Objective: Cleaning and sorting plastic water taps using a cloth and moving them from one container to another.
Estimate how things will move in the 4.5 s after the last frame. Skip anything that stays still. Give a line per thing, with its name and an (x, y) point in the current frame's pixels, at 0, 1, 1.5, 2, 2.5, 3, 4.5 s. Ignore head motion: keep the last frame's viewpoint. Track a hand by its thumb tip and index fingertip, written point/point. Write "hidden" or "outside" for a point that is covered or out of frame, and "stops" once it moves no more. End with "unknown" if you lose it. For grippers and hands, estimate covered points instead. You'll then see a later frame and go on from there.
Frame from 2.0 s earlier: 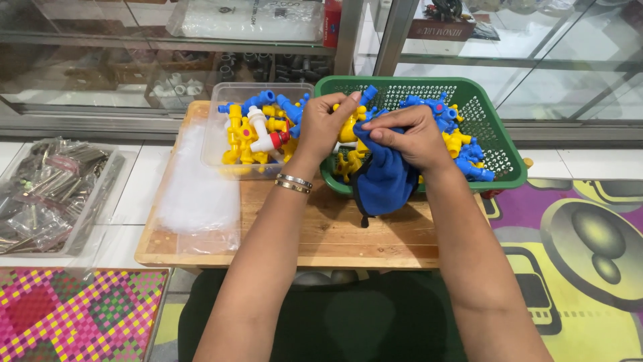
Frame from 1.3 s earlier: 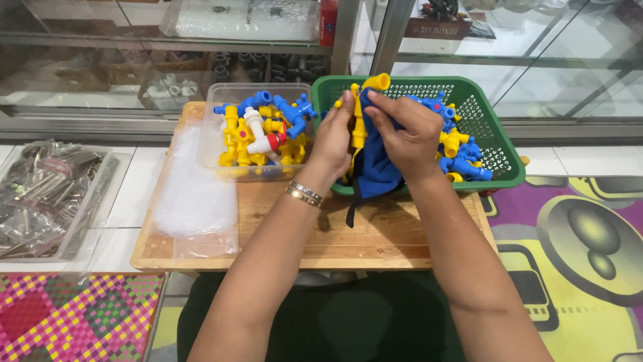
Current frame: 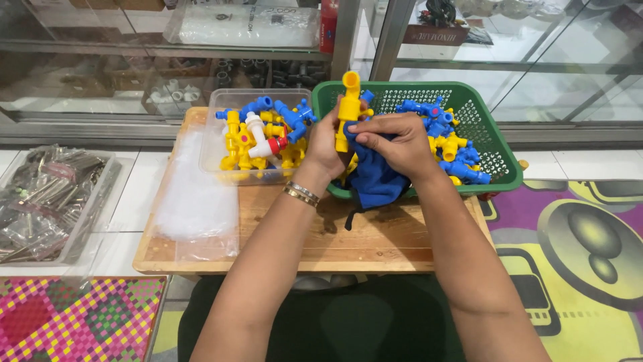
blue cloth with black trim: (377, 173) (376, 174) (377, 174) (379, 162) (387, 163) (391, 162) (377, 159)
left hand: (339, 94)/(363, 103) (336, 95)/(360, 102) (333, 91)/(354, 99) (333, 96)/(339, 100) (344, 134)/(348, 119) (349, 119)/(345, 114) (356, 113)/(358, 105)
right hand: (351, 136)/(350, 130) (350, 139)/(349, 129) (349, 137)/(349, 128) (367, 107)/(365, 99) (384, 103)/(381, 98) (385, 104)/(383, 99) (371, 112)/(368, 98)

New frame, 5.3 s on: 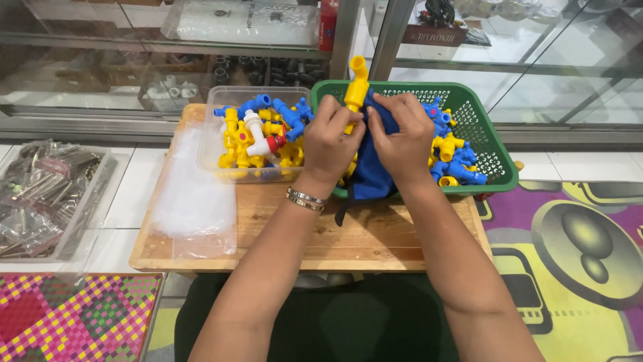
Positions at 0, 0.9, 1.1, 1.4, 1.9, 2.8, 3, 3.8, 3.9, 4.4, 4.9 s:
yellow plastic water tap: (356, 93) (346, 89) (342, 81) (354, 89) (366, 108) (360, 105) (366, 111) (362, 110) (367, 119) stops
blue cloth with black trim: (372, 156) (373, 166) (392, 150) (387, 147) (380, 155) (378, 163) stops
left hand: (357, 113)/(358, 119) (346, 107)/(347, 111) (333, 95)/(331, 86) (342, 99)/(340, 80) (359, 110)/(364, 93) (350, 108)/(356, 92) (360, 113)/(365, 97) (357, 114)/(360, 97) (366, 119)/(369, 102) stops
right hand: (370, 106)/(371, 96) (358, 118)/(358, 111) (407, 89)/(406, 83) (401, 91)/(401, 79) (392, 96)/(388, 86) (383, 100)/(379, 94) (393, 96)/(387, 89) (385, 100)/(379, 93) (394, 98)/(387, 89) stops

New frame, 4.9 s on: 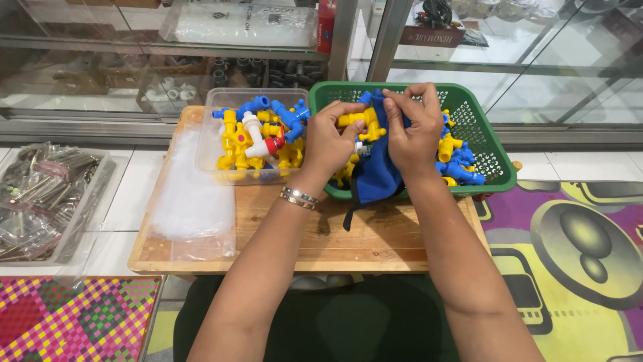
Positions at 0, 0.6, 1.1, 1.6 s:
yellow plastic water tap: (365, 120) (336, 92) (350, 104) (343, 105)
left hand: (362, 120)/(366, 103) (326, 97)/(328, 96) (349, 104)/(346, 107) (351, 104)/(345, 108)
right hand: (389, 97)/(382, 89) (399, 95)/(393, 84) (378, 103)/(375, 95) (364, 112)/(364, 102)

